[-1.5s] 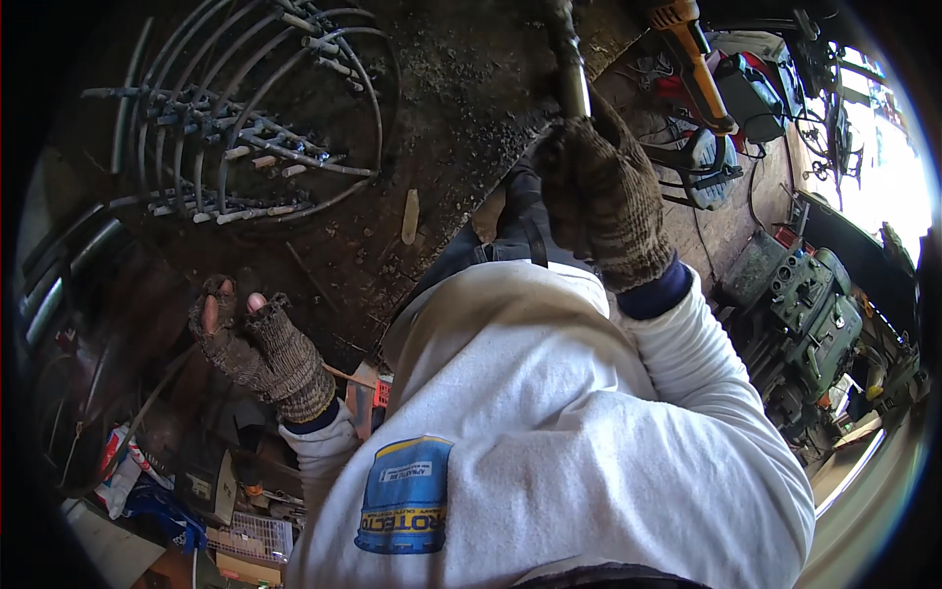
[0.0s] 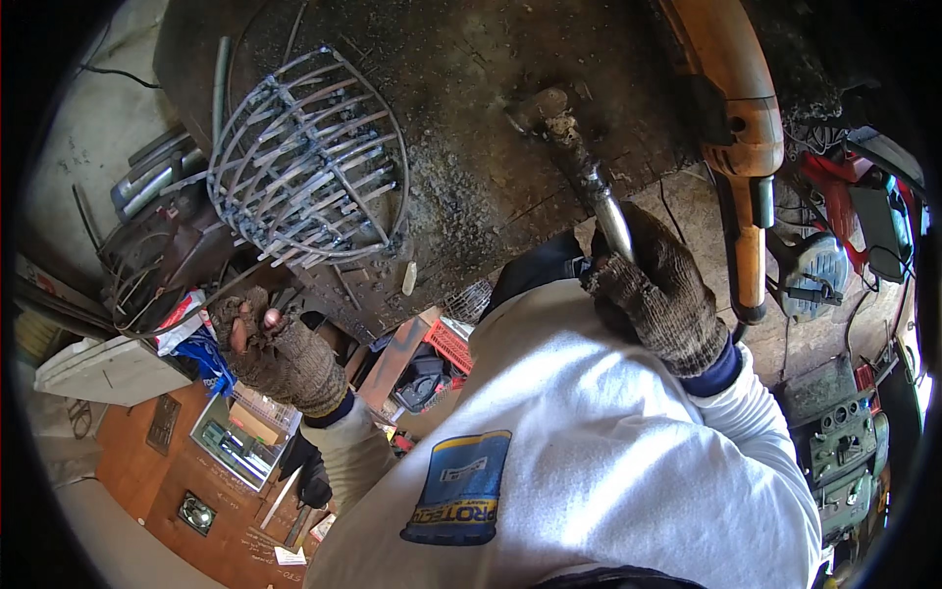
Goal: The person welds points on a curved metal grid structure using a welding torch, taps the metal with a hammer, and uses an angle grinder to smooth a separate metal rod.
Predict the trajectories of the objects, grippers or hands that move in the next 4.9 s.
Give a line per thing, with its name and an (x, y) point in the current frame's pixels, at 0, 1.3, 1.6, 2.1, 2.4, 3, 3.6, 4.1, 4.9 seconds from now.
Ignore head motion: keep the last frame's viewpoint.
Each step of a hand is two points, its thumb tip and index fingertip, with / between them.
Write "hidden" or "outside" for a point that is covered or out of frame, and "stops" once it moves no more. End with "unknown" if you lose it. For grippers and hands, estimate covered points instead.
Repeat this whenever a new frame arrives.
metal-handled hammer: (592, 184) (522, 192) (506, 188) (513, 186) (453, 188) (505, 167) (545, 122) (558, 137) (558, 137)
left hand: (266, 316)/(248, 312) (314, 266)/(277, 256) (318, 264)/(280, 254) (315, 264)/(279, 253) (316, 264)/(279, 253) (317, 261)/(279, 253) (319, 258)/(278, 251) (312, 258)/(281, 253) (354, 293)/(328, 285)
right hand: (600, 277)/(603, 230) (481, 228)/(484, 199) (479, 236)/(501, 190) (484, 235)/(505, 188) (448, 237)/(466, 199) (479, 220)/(492, 185) (567, 178)/(579, 126) (583, 319)/(587, 270) (628, 312)/(622, 257)

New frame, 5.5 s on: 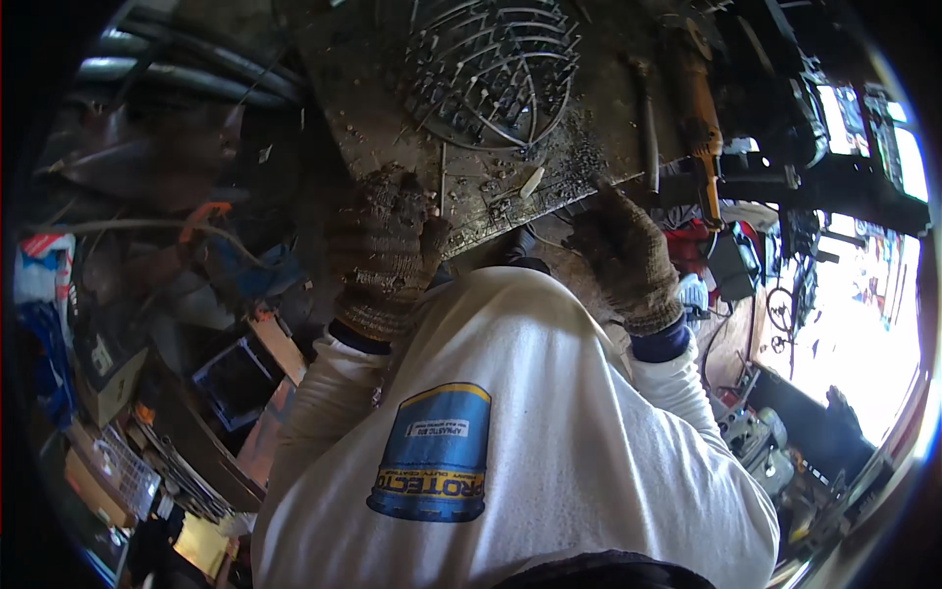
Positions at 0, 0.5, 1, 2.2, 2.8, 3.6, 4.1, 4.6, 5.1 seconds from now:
welding electrode holder with electrode: (689, 311) (689, 311) (689, 311) (691, 314) (780, 284) (327, 492) (313, 363) (215, 260) (197, 211)
thin metal rod: outside outside outside outside outside outside outside (621, 47) (604, 109)
left hand: (431, 218)/(414, 188) (382, 162)/(374, 144) (518, 183)/(525, 163) (499, 348)/(487, 332) (687, 344)/(684, 308) (295, 376)/(305, 344) (308, 386)/(303, 348) (270, 317)/(273, 280) (260, 255)/(268, 221)
right hand: (583, 233)/(591, 188) (584, 265)/(596, 231) (596, 301)/(606, 278) (670, 305)/(667, 311) (730, 310)/(743, 276) (628, 60)/(612, 31) outside outside (648, 183)/(648, 150)

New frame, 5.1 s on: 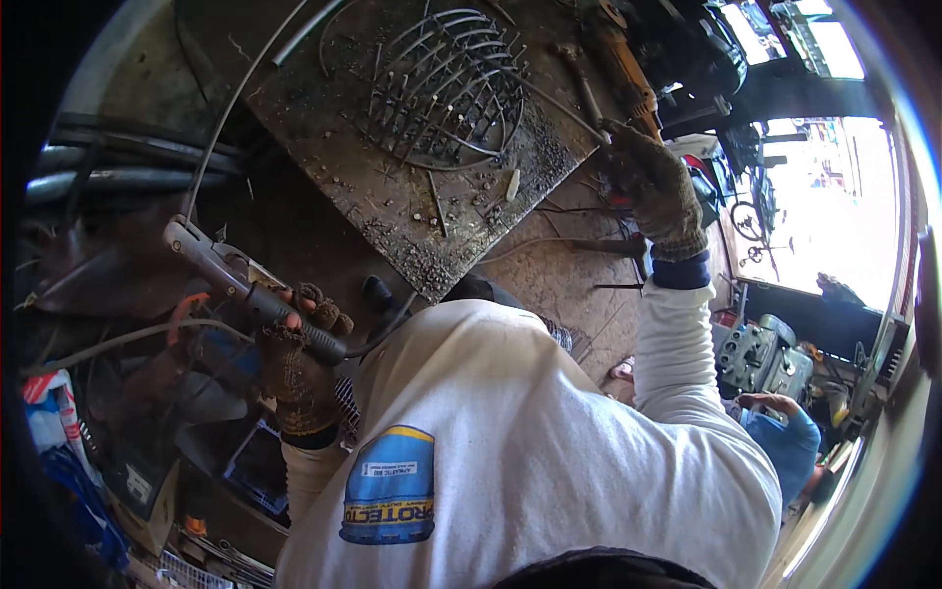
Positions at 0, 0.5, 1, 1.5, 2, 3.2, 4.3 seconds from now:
welding electrode holder with electrode: (250, 290) (250, 279) (256, 284) (262, 295) (255, 311) (255, 326) (244, 325)
thin metal rod: (556, 105) (681, 112) (624, 94) (572, 82) (532, 114) (496, 123) (485, 122)
left hand: (290, 324)/(285, 289) (298, 317)/(287, 282) (308, 319)/(294, 286) (312, 334)/(301, 296) (307, 341)/(292, 312) (305, 360)/(293, 333) (275, 376)/(279, 353)
right hand: (618, 161)/(609, 133) (621, 182)/(600, 142) (649, 221)/(602, 155) (611, 188)/(608, 138) (603, 150)/(580, 117) (553, 178)/(537, 140) (549, 171)/(536, 137)

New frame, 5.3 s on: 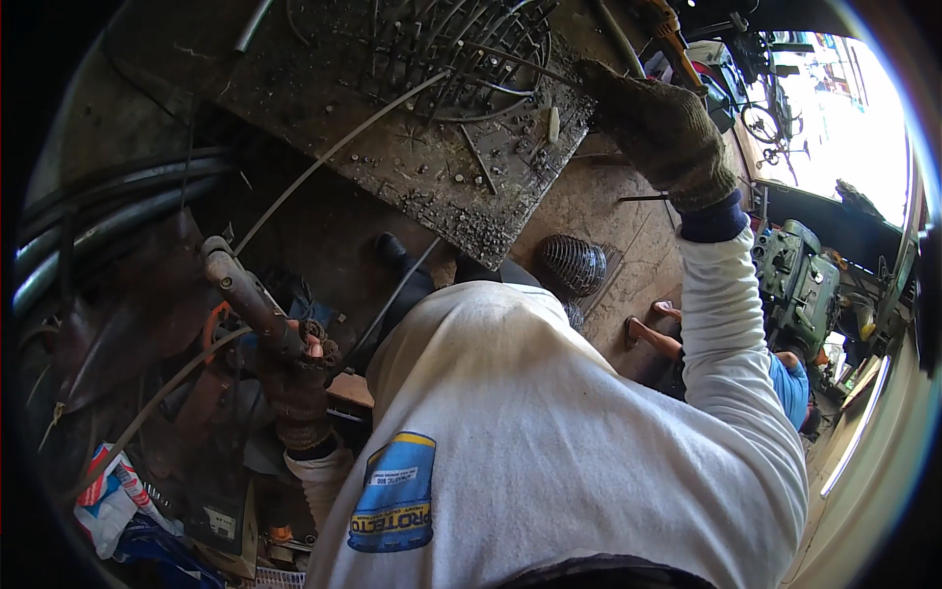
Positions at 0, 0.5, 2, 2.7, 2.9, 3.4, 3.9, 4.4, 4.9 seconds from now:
welding electrode holder with electrode: (258, 306) (253, 303) (241, 294) (242, 290) (240, 289) (235, 288) (220, 282) (207, 275) (218, 268)
thin metal rod: (523, 62) (524, 64) (521, 62) (521, 62) (520, 61) (520, 61) (517, 62) (568, 81) (541, 69)
left hand: (313, 347)/(294, 325) (311, 344)/(286, 321) (297, 340)/(276, 312) (284, 341)/(277, 309) (296, 334)/(272, 310) (251, 334)/(274, 312) (254, 334)/(250, 312) (270, 339)/(243, 310) (227, 330)/(236, 319)
right hand: (609, 116)/(590, 80) (602, 116)/(583, 75) (605, 113)/(582, 74) (605, 117)/(583, 79) (602, 122)/(583, 82) (601, 117)/(582, 77) (603, 116)/(586, 78) (605, 118)/(592, 80) (632, 110)/(612, 67)

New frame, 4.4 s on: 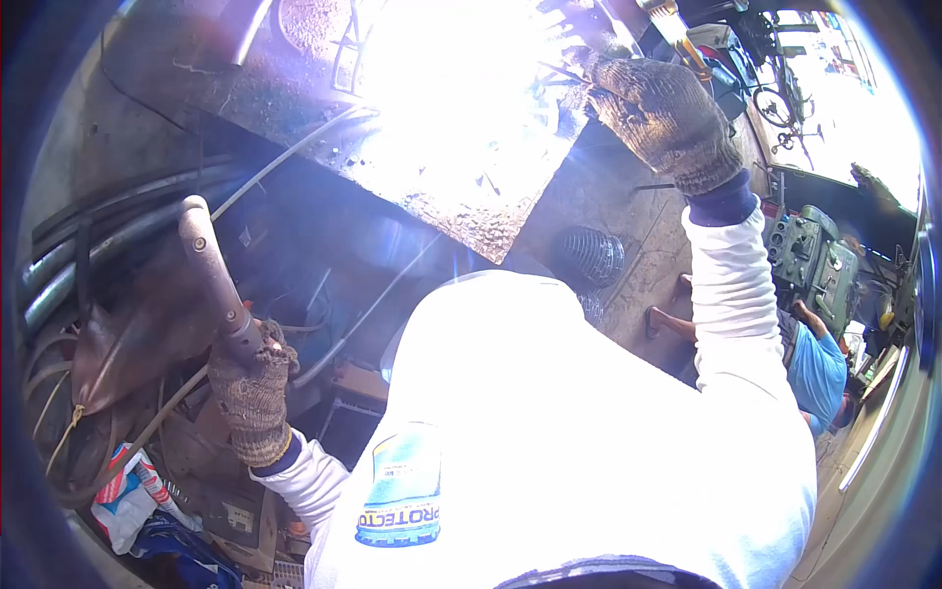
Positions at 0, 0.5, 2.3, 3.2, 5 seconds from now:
welding electrode holder with electrode: (219, 280) (231, 272) stops
thin metal rod: (559, 69) (529, 60) hidden (508, 53) (513, 53)
left hand: (281, 338)/(256, 311) (242, 330)/(250, 319) (274, 325)/(264, 307) (237, 329)/(256, 306) (270, 326)/(280, 307)
right hand: (601, 105)/(583, 66) (626, 94)/(602, 51) (606, 99)/(586, 67) (595, 91)/(571, 57) (603, 97)/(576, 58)

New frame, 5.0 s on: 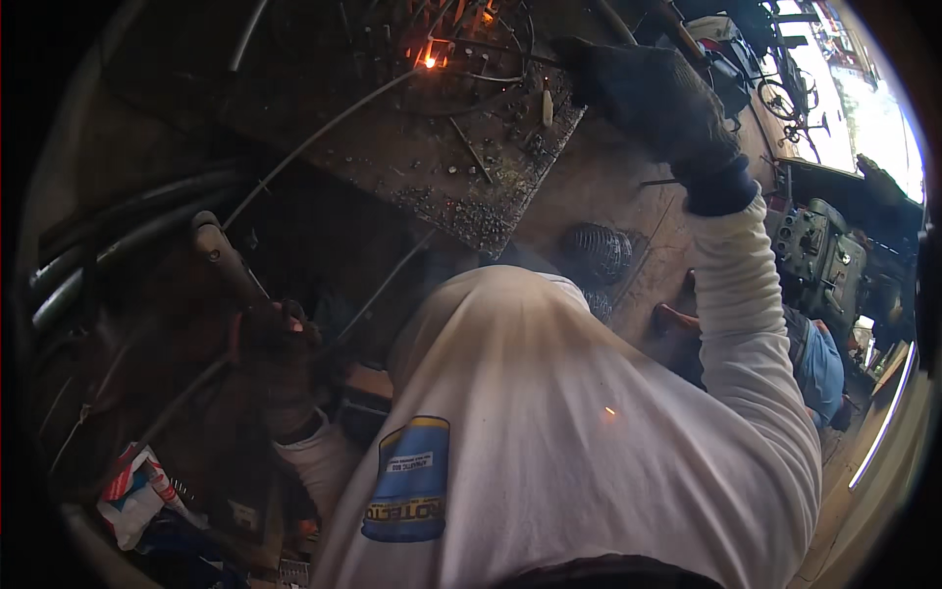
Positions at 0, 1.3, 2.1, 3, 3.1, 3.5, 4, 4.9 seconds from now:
welding electrode holder with electrode: (237, 277) (244, 271) (239, 278) (225, 299) (219, 308) (220, 321) (409, 185) (733, 184)
thin metal rod: (503, 50) hidden (502, 54) (499, 49) (504, 48) (478, 41) hidden hidden
left hand: (274, 327)/(284, 309) (256, 325)/(271, 305) (273, 323)/(283, 312) (247, 343)/(271, 319) (246, 350)/(265, 328) (291, 347)/(265, 328) (501, 263)/(449, 184) (638, 196)/(637, 176)
right hand: (596, 90)/(567, 52) (599, 107)/(589, 71) (596, 95)/(576, 62) (586, 86)/(565, 50) (606, 89)/(587, 51) (604, 58)/(594, 38) (626, 133)/(630, 76) (713, 183)/(716, 188)

